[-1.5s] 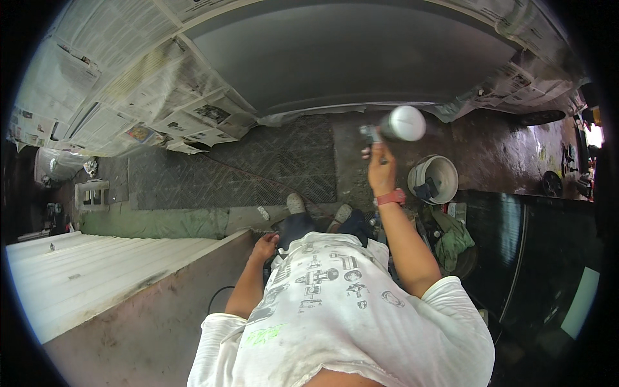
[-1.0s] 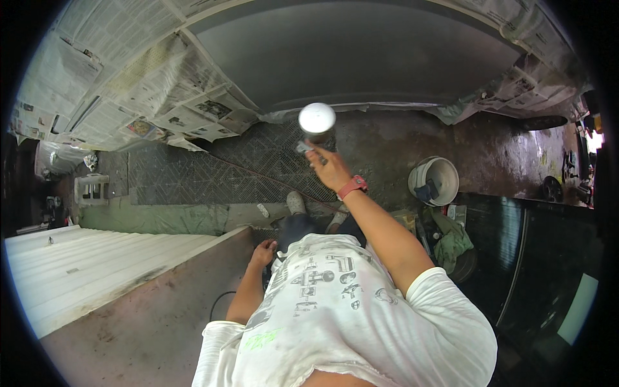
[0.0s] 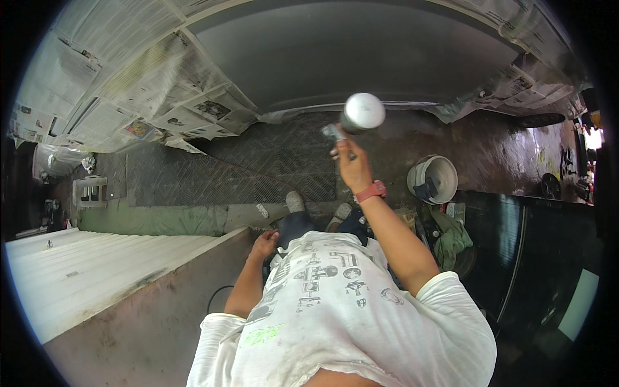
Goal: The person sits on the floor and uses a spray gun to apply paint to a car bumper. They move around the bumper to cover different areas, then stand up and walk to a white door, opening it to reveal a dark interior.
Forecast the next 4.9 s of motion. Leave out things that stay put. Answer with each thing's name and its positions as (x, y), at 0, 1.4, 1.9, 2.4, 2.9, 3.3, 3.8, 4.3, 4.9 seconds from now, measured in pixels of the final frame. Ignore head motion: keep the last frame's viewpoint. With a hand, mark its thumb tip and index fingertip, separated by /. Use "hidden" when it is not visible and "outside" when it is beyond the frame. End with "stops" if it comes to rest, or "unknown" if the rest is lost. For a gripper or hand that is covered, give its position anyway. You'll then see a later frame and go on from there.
metal spray gun with paint cup: (351, 124) (373, 101) (336, 106) (461, 151) (290, 130) (218, 167) (212, 174) (237, 161) (244, 167)
red air hose: (266, 177) (256, 181) (245, 179) (243, 172) (216, 173) (195, 173) (185, 178) (213, 168) (213, 163)
left hand: (277, 234)/(274, 233) (283, 229)/(281, 228) (315, 201)/(313, 193) (364, 201)/(367, 193) (318, 189)/(325, 183) (277, 201)/(282, 194) (268, 203)/(271, 195) (286, 204)/(291, 198) (295, 208)/(298, 202)
right hand: (339, 141)/(338, 127) (364, 119)/(358, 107) (331, 123)/(323, 117) (451, 148)/(435, 148) (287, 148)/(284, 137) (217, 181)/(222, 178) (213, 188)/(214, 184) (237, 181)/(236, 172) (243, 181)/(247, 182)

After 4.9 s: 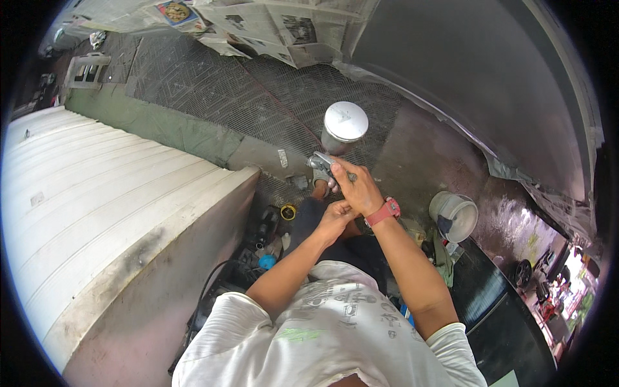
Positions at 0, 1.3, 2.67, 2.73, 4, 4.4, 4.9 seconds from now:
metal spray gun with paint cup: (335, 142) (348, 151) (436, 138) (445, 146) (490, 182) (512, 207) (497, 182)
red air hose: (290, 111) (312, 111) (370, 136) (367, 136) (374, 152) (370, 162) (384, 156)
left hand: (360, 211)/(366, 205) (356, 216)/(359, 213) (390, 179)/(395, 172) (399, 182)/(403, 177) (339, 233)/(331, 217) (321, 251)/(313, 233) unknown
right hand: (331, 166)/(325, 159) (338, 179)/(336, 162) (425, 146)/(424, 131) (435, 155)/(430, 143) (485, 186)/(468, 177) (513, 208)/(501, 197) (493, 187)/(478, 178)

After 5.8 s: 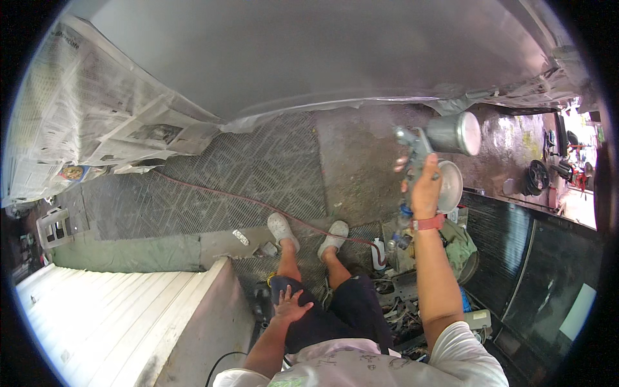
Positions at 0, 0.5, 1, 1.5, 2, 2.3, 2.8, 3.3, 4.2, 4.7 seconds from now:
metal spray gun with paint cup: (437, 138) (508, 164) (409, 135) (399, 116) (515, 161) (498, 150) (359, 114) (521, 151) (328, 145) (476, 145)
red air hose: (271, 207) (282, 212) (270, 216) (262, 222) (277, 219) (269, 224) (248, 246) (273, 228) (266, 217) (276, 213)
left hand: (313, 304)/(300, 290) (310, 303)/(298, 289) (309, 300)/(297, 287) (308, 298)/(297, 286) (303, 297)/(291, 285) unknown
right hand: (432, 152)/(407, 154) (503, 161)/(485, 155) (400, 154)/(380, 144) (390, 143)/(367, 134) (510, 160)/(490, 155) (490, 158)/(467, 151) (362, 159)/(328, 133) (517, 160)/(495, 145) (318, 177)/(312, 153) (467, 149)/(449, 146)

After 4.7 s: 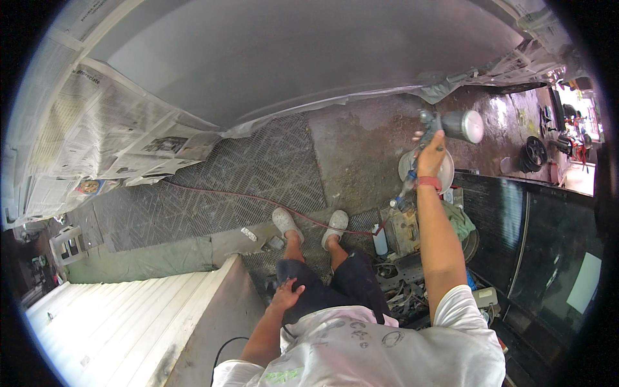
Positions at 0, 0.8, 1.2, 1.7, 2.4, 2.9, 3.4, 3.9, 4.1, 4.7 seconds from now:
metal spray gun with paint cup: (448, 125) (302, 139) (365, 118) (462, 133) (293, 131) (449, 120) (455, 121) (300, 117) (366, 91) (496, 154)
red air hose: (274, 203) (258, 195) (264, 197) (274, 202) (248, 205) (265, 211) (268, 215) (249, 231) (253, 228) (269, 218)
right hand: (439, 129)/(424, 129) (293, 158)/(290, 144) (354, 131)/(346, 134) (452, 129)/(437, 127) (292, 153)/(283, 142) (445, 130)/(424, 134) (447, 130)/(425, 132) (300, 146)/(282, 146) (360, 117)/(334, 118) (485, 152)/(468, 146)

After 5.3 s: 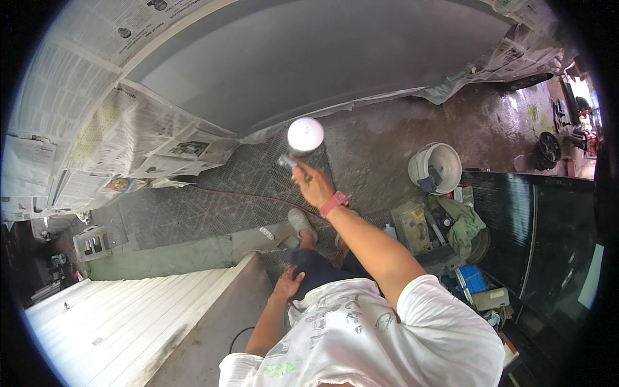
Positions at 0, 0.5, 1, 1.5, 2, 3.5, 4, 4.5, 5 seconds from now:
metal spray gun with paint cup: (300, 147) (463, 138) (279, 233) (215, 256) (170, 261) (287, 226) (324, 195) (280, 162) (369, 170)
red air hose: (269, 197) (284, 203) (226, 207) (217, 209) (253, 222) (337, 228) (296, 191) (328, 193) (306, 178)
left hand: (304, 274)/(295, 266) (317, 266)/(306, 257) (295, 232)/(300, 221) (220, 250)/(228, 251) (172, 259)/(180, 260) (293, 238)/(295, 230) (313, 222)/(319, 220) (289, 206)/(294, 204) (330, 191)/(335, 189)
right hand: (297, 168)/(296, 156) (433, 136)/(449, 128) (300, 246)/(287, 230) (292, 240)/(278, 218) (257, 227)/(259, 218) (290, 248)/(286, 222) (310, 208)/(317, 191) (279, 182)/(277, 169) (344, 168)/(352, 155)

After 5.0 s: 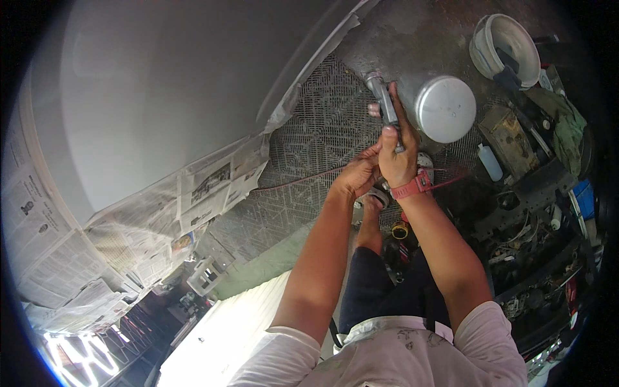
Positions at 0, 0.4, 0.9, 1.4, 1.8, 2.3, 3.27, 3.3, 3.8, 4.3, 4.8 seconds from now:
metal spray gun with paint cup: (416, 108) (298, 169) (419, 25) (372, 58) (271, 152) outside (297, 69) (319, 42) hidden (202, 181) hidden
red air hose: (324, 173) (359, 166) (326, 179) (305, 195) (273, 211) (306, 208) (279, 255) (282, 251) (300, 238) (259, 285) (294, 254)
left hand: (382, 153)/(390, 145) (346, 201)/(355, 192) (373, 241)/(371, 232) (366, 251)/(363, 242) (369, 254)/(366, 243) (369, 256)/(366, 246) (371, 263)/(368, 253) (372, 263)/(369, 254) (370, 256)/(367, 247) stops
right hand: (374, 126)/(378, 96) (303, 193)/(300, 174) (398, 51)/(390, 39) (356, 93)/(350, 87) (276, 184)/(272, 161) (480, 1)/(452, 15) (294, 116)/(309, 125) (316, 92)/(325, 110) unknown

